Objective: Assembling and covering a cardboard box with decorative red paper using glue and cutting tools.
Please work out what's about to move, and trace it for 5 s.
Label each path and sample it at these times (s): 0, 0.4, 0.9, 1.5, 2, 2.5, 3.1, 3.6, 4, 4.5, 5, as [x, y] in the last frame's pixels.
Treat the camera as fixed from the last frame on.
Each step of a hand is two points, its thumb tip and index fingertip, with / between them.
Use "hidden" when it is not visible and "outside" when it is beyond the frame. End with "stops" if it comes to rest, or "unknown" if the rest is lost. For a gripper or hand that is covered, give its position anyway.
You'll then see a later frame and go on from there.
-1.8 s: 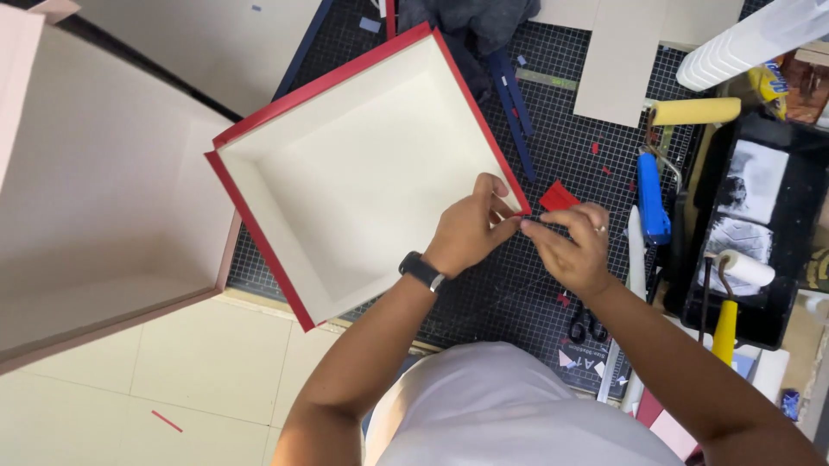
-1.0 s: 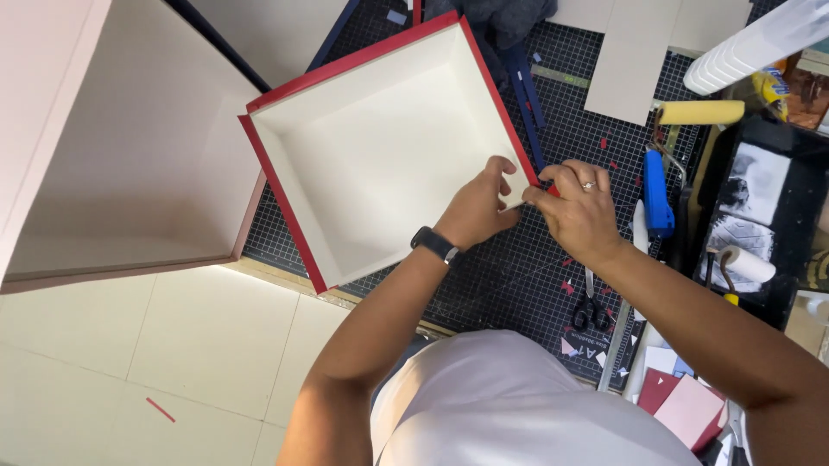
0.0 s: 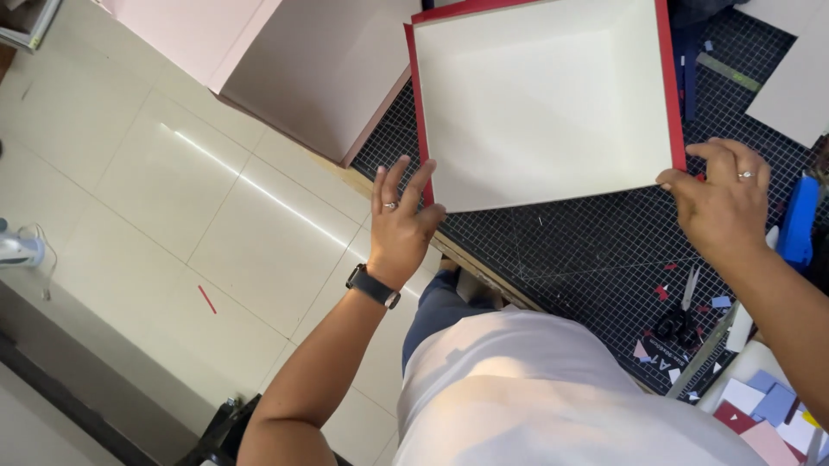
red paper-covered box with white interior: [544, 101] [541, 103] [552, 166] [563, 176] [553, 195] stops
thin brown glue brush: outside outside outside outside outside outside outside [817, 233] [806, 217] [812, 209] outside
left hand: [442, 211]/[436, 218] [451, 216]/[439, 226] [441, 238]/[469, 198] [698, 110]/[741, 78] [710, 148]/[748, 141] [757, 169]/[755, 151] [759, 177]/[742, 152] [746, 184]/[736, 155] [745, 186]/[730, 153] [745, 185]/[728, 152] [737, 180]/[733, 152]
right hand: [669, 181]/[661, 181] [675, 196]/[662, 191] [666, 300]/[653, 301] [797, 373]/outside outside outside outside [815, 185]/[802, 187] [809, 171]/[793, 176] [812, 170]/[796, 171] outside/[825, 182]

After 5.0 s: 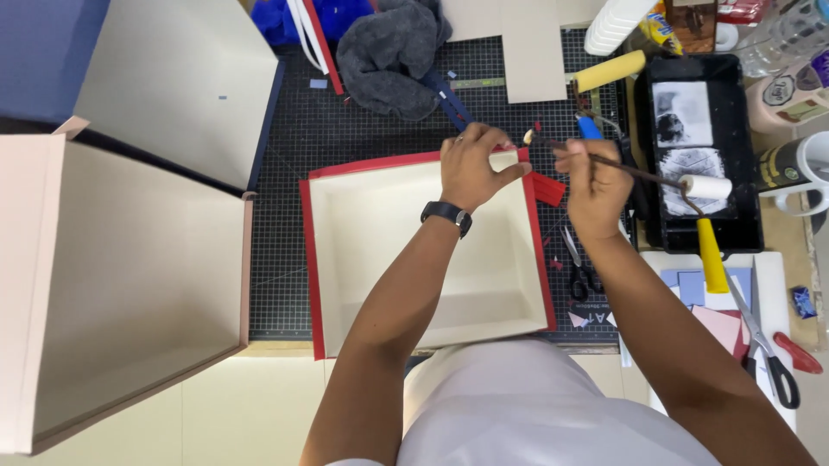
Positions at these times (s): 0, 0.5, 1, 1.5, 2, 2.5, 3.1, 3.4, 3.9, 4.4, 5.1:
thin brown glue brush: [606, 160] [507, 184] [358, 192] [362, 183] [354, 180] [401, 161] [716, 203] [715, 245] [683, 197] [681, 244] [681, 244]
dark gray cloth: [391, 61] [391, 61] [391, 61] [391, 61] [391, 61] [391, 61] [404, 54] [411, 48] [429, 25] [506, 37] [448, 8]
left hand: [525, 171]/[509, 152] [351, 185]/[339, 152] [318, 200]/[308, 179] [318, 201]/[307, 179] [318, 199]/[307, 178] [313, 198]/[303, 176] [376, 92]/[367, 31] [374, 64]/[376, 70] [429, 26]/[423, 45] [532, 81]/[540, 86] [444, 93]/[448, 53]
right hand: [577, 147]/[567, 151] [457, 174]/[454, 175] [309, 193]/[314, 194] [309, 183]/[313, 188] [301, 181]/[306, 186] [350, 158]/[349, 165] [708, 183]/[699, 186] [694, 209]/[700, 202] [674, 181]/[681, 159] outside/[541, 23] outside

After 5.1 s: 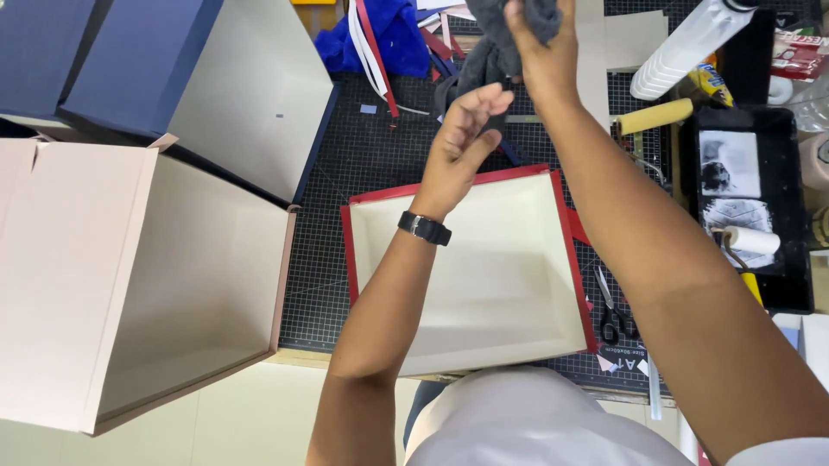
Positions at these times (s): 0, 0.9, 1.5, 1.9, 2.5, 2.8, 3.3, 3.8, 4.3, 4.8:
red paper-covered box with white interior: [466, 272] [470, 268] [468, 266] [471, 268] [463, 278] [444, 279] [413, 291] [420, 292] [426, 253] [428, 251]
dark gray cloth: [499, 45] [451, 102] stops
left hand: [494, 130]/[502, 94] [541, 178]/[548, 173] [546, 167]/[557, 123] [541, 171]/[569, 111] [543, 182]/[574, 129] [562, 242]/[605, 188] [522, 348]/[576, 344] [520, 275]/[496, 204] [504, 352]/[520, 289] [531, 344]/[527, 284]
right hand: [510, 12]/outside [559, 224]/[562, 217] [559, 226]/[563, 219] [558, 224]/[568, 234] [555, 234]/[565, 240] [549, 292]/[559, 284] [623, 310]/[607, 305] [602, 290]/[593, 283] [529, 287]/[541, 263] [517, 293]/[527, 277]

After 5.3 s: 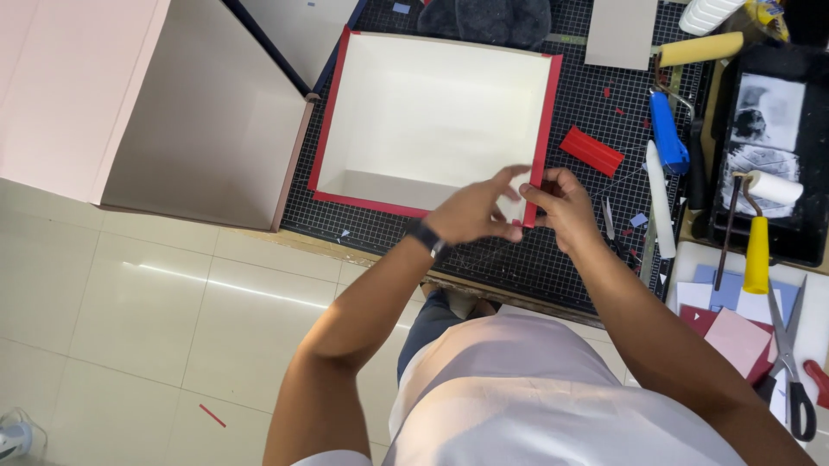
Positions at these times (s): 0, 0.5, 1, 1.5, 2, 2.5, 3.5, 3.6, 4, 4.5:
red plastic squeegee: [592, 151] [592, 151] [592, 151] [592, 151] [590, 148] [592, 152] [576, 151] [577, 147] [569, 98] [560, 114]
left hand: [516, 240]/[528, 177] [518, 226]/[509, 230] [510, 230]/[514, 223] [512, 231]/[513, 226] [515, 235]/[509, 233] [551, 195]/[531, 144] [555, 132]/[528, 97] [555, 127]/[526, 96] [555, 127]/[535, 115] [554, 153]/[525, 115]
right hand: [519, 187]/[532, 179] [520, 188]/[532, 180] [519, 186]/[530, 180] [600, 204]/[611, 198] [598, 163]/[606, 149] [611, 182]/[624, 162] [579, 163]/[591, 138] [578, 161]/[589, 137] [578, 108]/[585, 71] [567, 125]/[571, 90]

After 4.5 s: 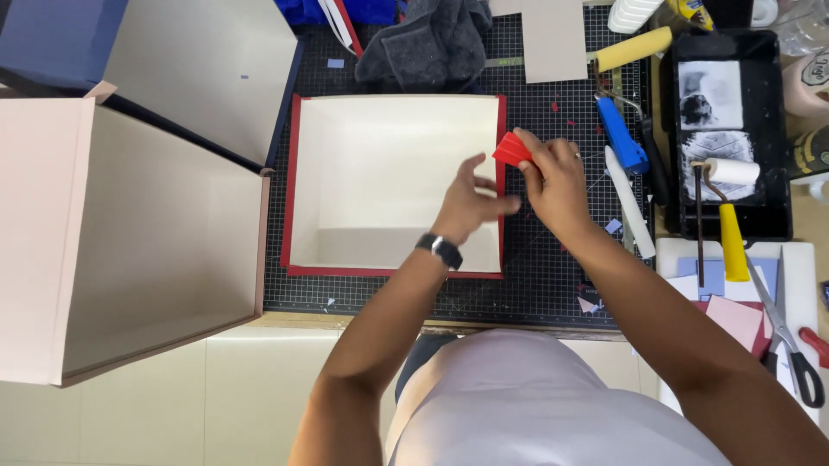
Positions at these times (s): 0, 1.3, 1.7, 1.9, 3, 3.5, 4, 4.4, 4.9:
red paper-covered box with white interior: [395, 185] [390, 187] [392, 190] [393, 187] [375, 149] [408, 214] [420, 246] [425, 309] [427, 330]
red plastic squeegee: [513, 150] [502, 264] [501, 271] [502, 264] [636, 227] stops
small black-handled scissors: [598, 280] [598, 280] [598, 280] [598, 280] [603, 265] [630, 264] [600, 413] outside outside
left hand: [515, 197]/[479, 158] [499, 245]/[488, 209] [498, 245]/[490, 211] [499, 245]/[491, 209] [391, 134]/[375, 120] [513, 233]/[498, 212] [541, 291]/[519, 240] [559, 357]/[538, 307] [560, 380]/[544, 337]
right hand: [522, 164]/[518, 133] [519, 273]/[512, 248] [515, 277]/[509, 251] [515, 277]/[508, 253] [597, 275]/[618, 270] [625, 272]/[640, 261] [564, 402]/[556, 385] [548, 439]/[544, 422] [552, 442]/[554, 443]

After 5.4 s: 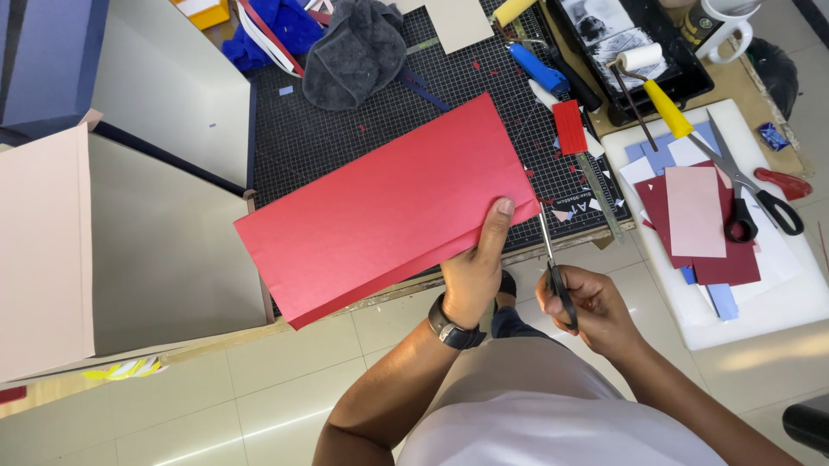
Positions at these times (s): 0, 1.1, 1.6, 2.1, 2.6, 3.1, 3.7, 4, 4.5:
red paper-covered box with white interior: [387, 210] [385, 216] [381, 214] [369, 188] [366, 186] [358, 167] [360, 150] [375, 148] [360, 181]
small black-handled scissors: [553, 265] [555, 275] [549, 272] [583, 191] [594, 158] [503, 71] [481, 55] [485, 53] [422, 293]
left hand: [507, 208]/[486, 183] [505, 221]/[480, 193] [500, 220]/[475, 194] [480, 184]/[458, 162] [474, 177]/[450, 155] [458, 143]/[447, 118] [462, 172]/[442, 131] [284, 258]/[233, 222] [314, 262]/[285, 237]
right hand: [541, 299]/[548, 308] [547, 306]/[549, 320] [542, 304]/[550, 322] [540, 210]/[572, 197] [525, 178]/[564, 163] [470, 100]/[501, 60] [457, 89]/[480, 36] [467, 82]/[490, 29] [435, 327]/[433, 307]

